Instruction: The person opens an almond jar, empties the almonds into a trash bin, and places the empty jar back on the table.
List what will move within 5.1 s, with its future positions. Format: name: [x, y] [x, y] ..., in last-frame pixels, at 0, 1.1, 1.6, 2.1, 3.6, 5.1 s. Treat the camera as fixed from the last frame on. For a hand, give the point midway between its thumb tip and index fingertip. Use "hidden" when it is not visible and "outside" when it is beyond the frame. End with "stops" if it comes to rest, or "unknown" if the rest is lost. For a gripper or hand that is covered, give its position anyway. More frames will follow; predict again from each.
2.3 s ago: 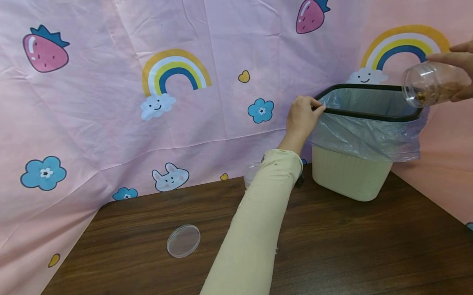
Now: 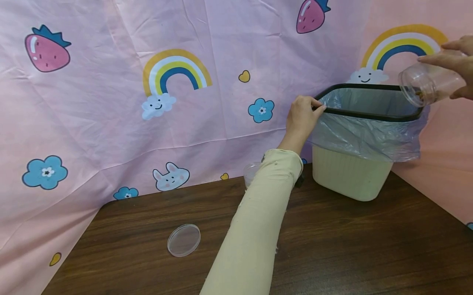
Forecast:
wide clear plastic jar: [432, 80] [427, 81] [428, 74] [419, 78] [423, 75] hidden
right hand: [432, 78] [429, 74] [432, 69] [417, 78] [422, 71] unknown

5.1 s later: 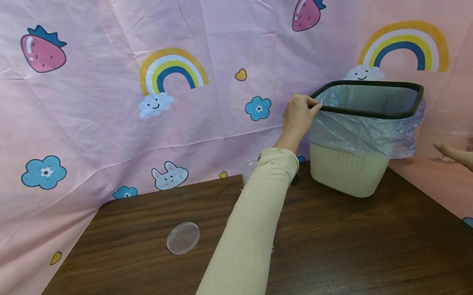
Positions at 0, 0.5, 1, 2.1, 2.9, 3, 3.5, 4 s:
wide clear plastic jar: hidden [437, 156] [423, 167] [407, 182] [408, 190] stops

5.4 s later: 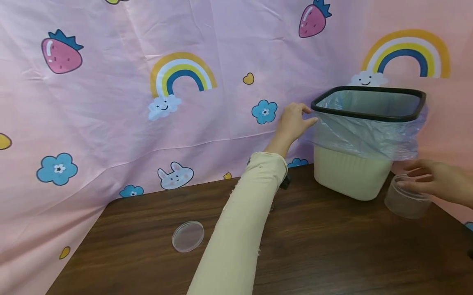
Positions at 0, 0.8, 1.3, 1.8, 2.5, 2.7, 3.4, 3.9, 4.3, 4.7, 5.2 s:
labeled clear almond jar: [251, 186] [251, 186] [251, 186] [251, 186] [251, 186] [251, 186] [245, 195] [247, 196] [247, 199] [249, 195] [252, 189]
left hand: [306, 117] [271, 131] [257, 146] [245, 157] [245, 170] [245, 172] [245, 173] [247, 175] [252, 174] [254, 175] [249, 171]
right hand: [390, 174] [340, 185] [313, 187] [293, 188] [270, 185] [264, 185] [255, 182] [256, 184] [259, 187] [262, 187] [258, 179]

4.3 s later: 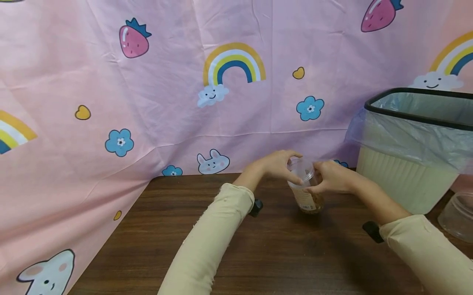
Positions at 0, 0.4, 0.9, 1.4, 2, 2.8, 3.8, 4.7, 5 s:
labeled clear almond jar: [307, 188] [309, 184] [314, 178] stops
small clear screw lid: [302, 170] [301, 168] [294, 164] [290, 167] [288, 172] [288, 169] [285, 167] stops
left hand: [295, 169] [298, 170] [293, 165] [289, 167] [284, 169] [286, 169] [282, 167] [280, 169] [277, 168]
right hand: [300, 183] [304, 183] [301, 175] [300, 175] [297, 177] stops

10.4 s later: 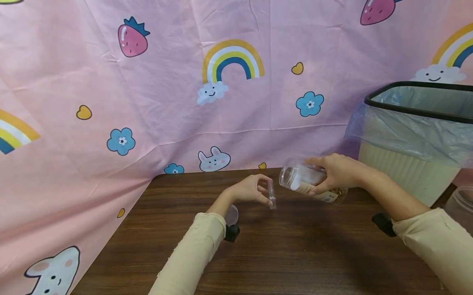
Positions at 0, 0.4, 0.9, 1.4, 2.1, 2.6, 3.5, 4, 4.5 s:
labeled clear almond jar: [313, 180] [313, 181] [313, 181] [313, 181] [314, 182] [315, 183] [319, 179] [326, 171] [338, 157]
small clear screw lid: [271, 193] [271, 198] [270, 202] [265, 204] [259, 209] stops
left hand: [265, 192] [264, 196] [262, 198] [256, 200] [248, 208] [248, 212] [249, 207] [257, 194] [269, 177]
right hand: [299, 177] [298, 177] [299, 178] [299, 179] [300, 179] [300, 180] [304, 174] [311, 166] [321, 152]

